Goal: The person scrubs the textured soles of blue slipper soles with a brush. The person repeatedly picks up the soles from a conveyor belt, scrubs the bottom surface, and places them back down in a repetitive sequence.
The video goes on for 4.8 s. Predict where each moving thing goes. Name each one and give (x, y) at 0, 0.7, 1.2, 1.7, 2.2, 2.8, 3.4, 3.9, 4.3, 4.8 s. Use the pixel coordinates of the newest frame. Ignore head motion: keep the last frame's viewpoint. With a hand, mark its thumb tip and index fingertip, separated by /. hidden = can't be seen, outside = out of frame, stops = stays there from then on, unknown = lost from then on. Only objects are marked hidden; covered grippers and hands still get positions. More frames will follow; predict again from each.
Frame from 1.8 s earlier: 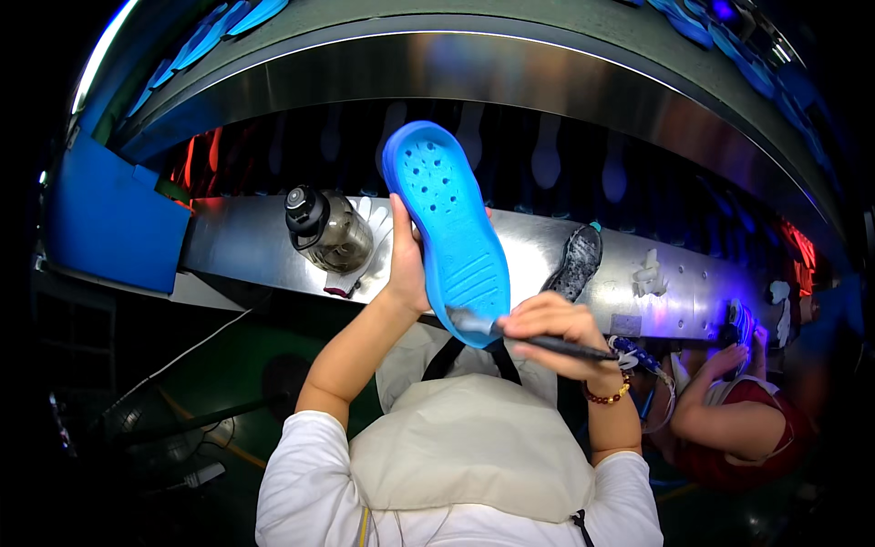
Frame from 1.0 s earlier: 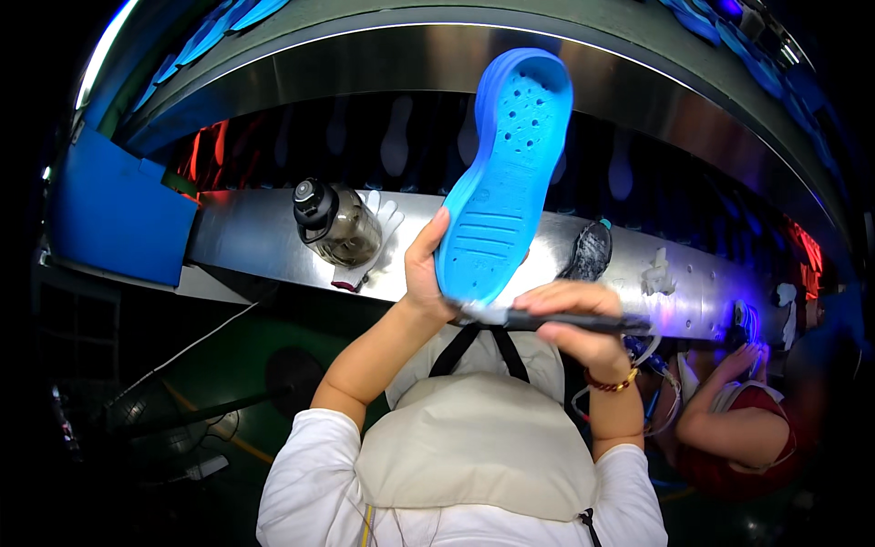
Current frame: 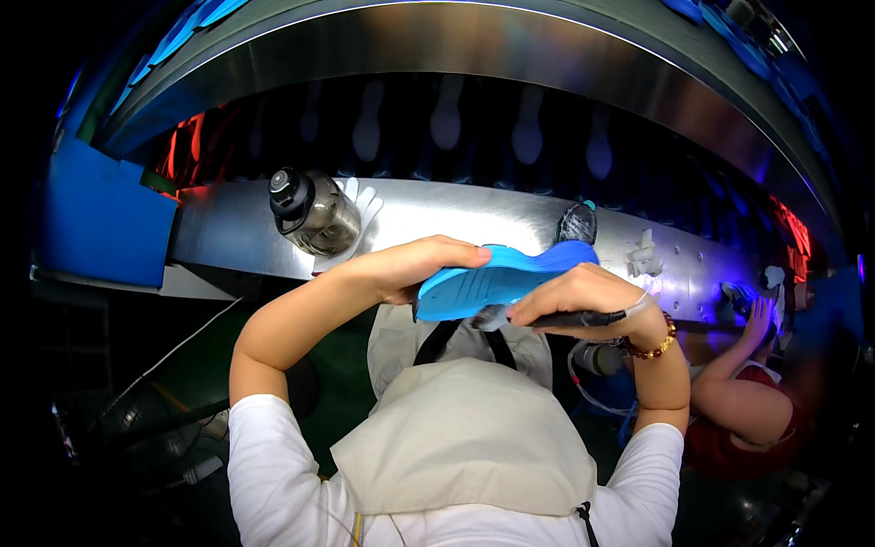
black-handled brush with tube: (550, 319) (574, 238) (597, 276) (587, 255) (586, 252) (598, 243) (510, 259) (545, 274) (560, 294) (552, 306)
blue slipper sole: (503, 278) (499, 240) (479, 134) outside stops
blue slipper sole: hidden hidden hidden outside outside (439, 194) (484, 240) (494, 251) (458, 212) (443, 188)
left hand: (494, 250)/(499, 272) (455, 215)/(486, 229) (372, 111)/(453, 115) outside outside (385, 196)/(465, 196) (435, 218)/(499, 220) (437, 214)/(515, 215) (388, 199)/(487, 191) (359, 178)/(467, 160)
right hand: (543, 335)/(525, 322) (565, 241)/(558, 228) (613, 286)/(598, 268) (599, 256)/(588, 246) (585, 254)/(584, 241) (601, 244)/(596, 229) (497, 258)/(499, 243) (519, 286)/(513, 262) (542, 317)/(532, 292) (540, 326)/(533, 304)

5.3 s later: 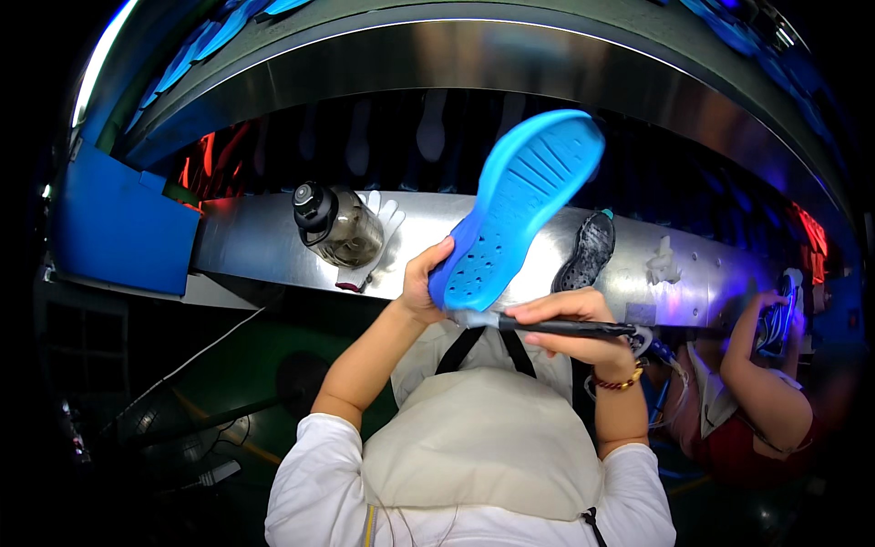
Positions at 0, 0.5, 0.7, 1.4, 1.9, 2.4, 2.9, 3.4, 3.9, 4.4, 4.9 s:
black-handled brush with tube: (544, 325) (563, 327) (585, 327) (576, 287) (557, 328) (542, 334) (528, 309) (548, 308) (552, 314) (578, 333) (554, 296)
blue slipper sole: (513, 212) (521, 289) (511, 292) (461, 231) (468, 248) (451, 220) (482, 181) (500, 175) (539, 236) (514, 287) (521, 262)
left hand: (439, 231)/(490, 221) (491, 267)/(514, 286) (481, 260)/(503, 280) (401, 191)/(466, 192) (405, 203)/(482, 200) (374, 177)/(466, 168) (428, 209)/(485, 195) (444, 197)/(497, 188) (484, 211)/(523, 228) (494, 257)/(506, 274) (477, 236)/(506, 248)
right hand: (530, 338)/(519, 319) (554, 344)/(537, 330) (570, 344)/(555, 328) (561, 298)/(558, 274) (536, 338)/(531, 325) (524, 348)/(514, 330) (527, 320)/(519, 297) (536, 316)/(527, 299) (539, 332)/(529, 313) (567, 346)/(552, 336) (538, 309)/(529, 289)

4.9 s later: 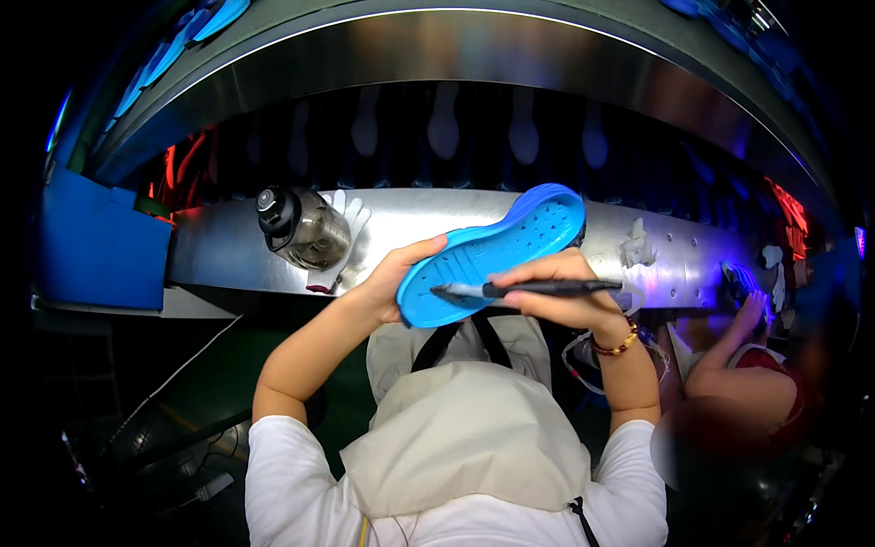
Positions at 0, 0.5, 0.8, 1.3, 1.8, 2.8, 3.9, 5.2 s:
black-handled brush with tube: (526, 289) (547, 300) (569, 265) (593, 256) (598, 257) (514, 231) (553, 269) (549, 327)
blue slipper sole: (492, 256) (472, 193) outside outside outside outside hidden hidden
blue slipper sole: hidden outside outside outside outside (494, 250) (466, 220) (522, 221)
left hand: (445, 233)/(476, 242) (396, 206)/(434, 186) (264, 2)/outside outside outside (440, 224)/(501, 221) (387, 206)/(493, 197) (456, 227)/(502, 215)
right hand: (511, 304)/(501, 283) (542, 307)/(533, 290) (572, 263)/(560, 253) (591, 263)/(588, 246) (593, 264)/(592, 245) (499, 226)/(499, 207) (534, 299)/(526, 279) (544, 334)/(533, 314)

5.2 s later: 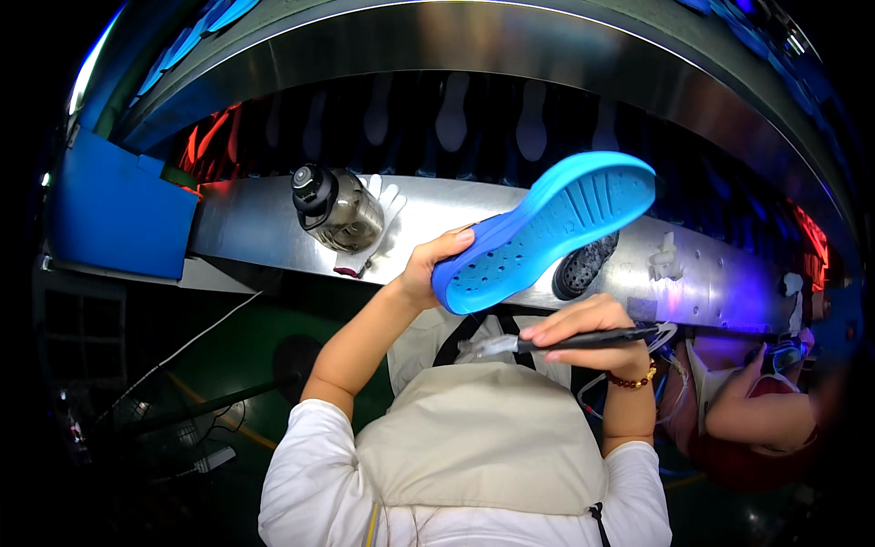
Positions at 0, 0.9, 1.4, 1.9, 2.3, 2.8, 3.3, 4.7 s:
black-handled brush with tube: (554, 342) (592, 328) (573, 293) (558, 322) (559, 297) (553, 281) (562, 291) (598, 304)
blue slipper sole: (540, 232) (502, 268) (463, 232) (467, 244) (462, 234) (505, 182) (513, 168) (502, 268)
left hand: (472, 231)/(519, 221) (450, 232)/(484, 251) (406, 184)/(480, 184) (416, 196)/(486, 199) (400, 183)/(478, 179) (439, 190)/(505, 184) (441, 184)/(505, 176) (489, 244)/(500, 258)
right hand: (548, 348)/(540, 327) (574, 336)/(565, 321) (563, 301)/(559, 279) (538, 323)/(532, 307) (536, 324)/(531, 305) (548, 298)/(545, 278) (551, 298)/(549, 277) (577, 316)/(567, 294)

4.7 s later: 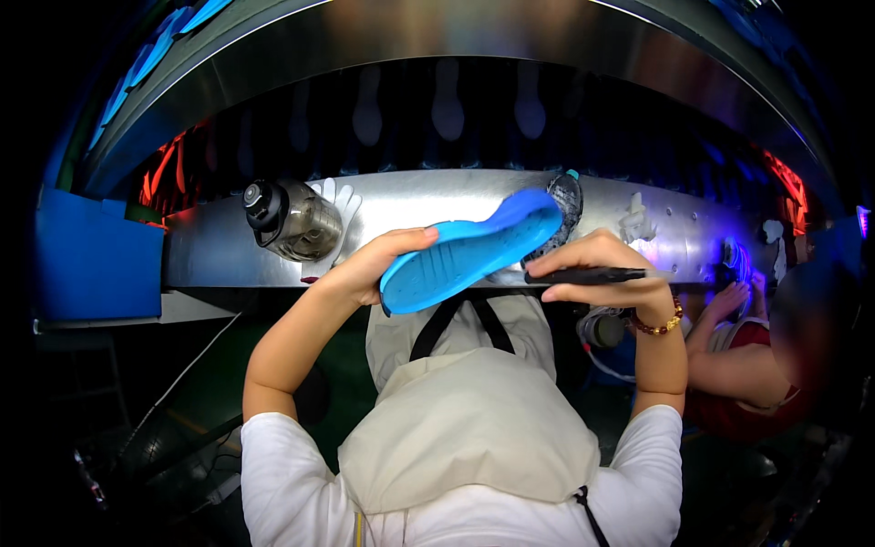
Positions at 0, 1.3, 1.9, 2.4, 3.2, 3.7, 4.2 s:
black-handled brush with tube: (567, 276) (582, 246) (576, 239) (606, 230) (524, 193) (551, 214) (549, 286)
blue slipper sole: (472, 253) outside outside outside outside hidden hidden
blue slipper sole: hidden outside outside outside (497, 239) (491, 252) (458, 219)
left hand: (445, 231)/(463, 243) outside outside (335, 25)/(337, 4) (440, 211)/(507, 209) (423, 207)/(512, 214) (383, 193)/(487, 187)
right hand: (546, 292)/(533, 271) (582, 246)/(569, 235) (574, 231)/(561, 224) (600, 232)/(599, 214) (513, 197)/(510, 183) (528, 236)/(521, 217) (531, 296)/(518, 274)

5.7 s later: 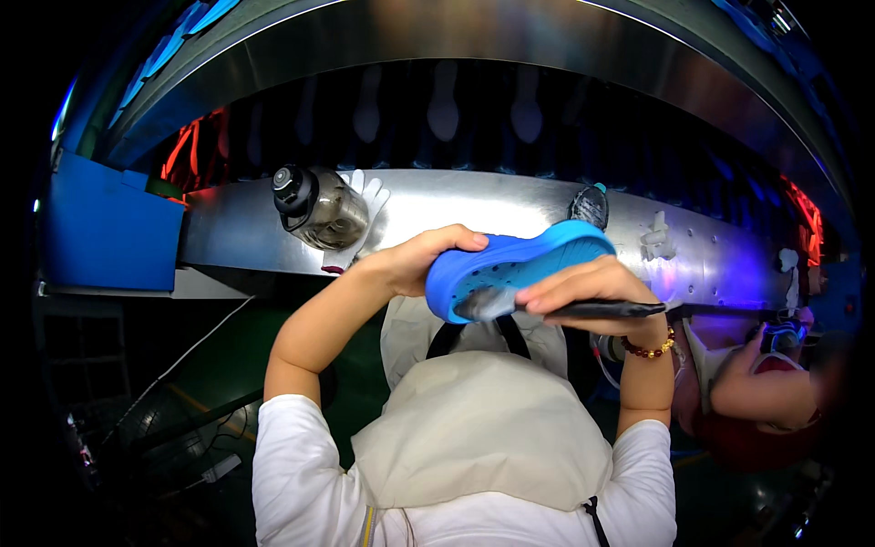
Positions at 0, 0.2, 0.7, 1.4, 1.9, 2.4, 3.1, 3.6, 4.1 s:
black-handled brush with tube: (561, 309) (584, 318) (575, 302) (541, 301) (530, 337) (531, 302) (533, 355) (556, 329) (591, 286)
blue slipper sole: (517, 271) (502, 274) (474, 257) (463, 239) (440, 209) (475, 167) (510, 176) (520, 279) (495, 269)
left hand: (485, 242)/(514, 256) (468, 234)/(495, 257) (403, 209)/(442, 227) (409, 190)/(487, 195) (368, 161)/(466, 157) (412, 192)/(480, 176) (429, 172)/(496, 173) (493, 246)/(504, 266) (466, 236)/(473, 248)
right hand: (553, 329)/(539, 312) (564, 328)/(548, 312) (563, 318)/(553, 299) (525, 310)/(517, 299) (525, 344)/(513, 326) (530, 306)/(524, 283) (513, 364)/(500, 350) (548, 340)/(531, 330) (573, 304)/(563, 288)

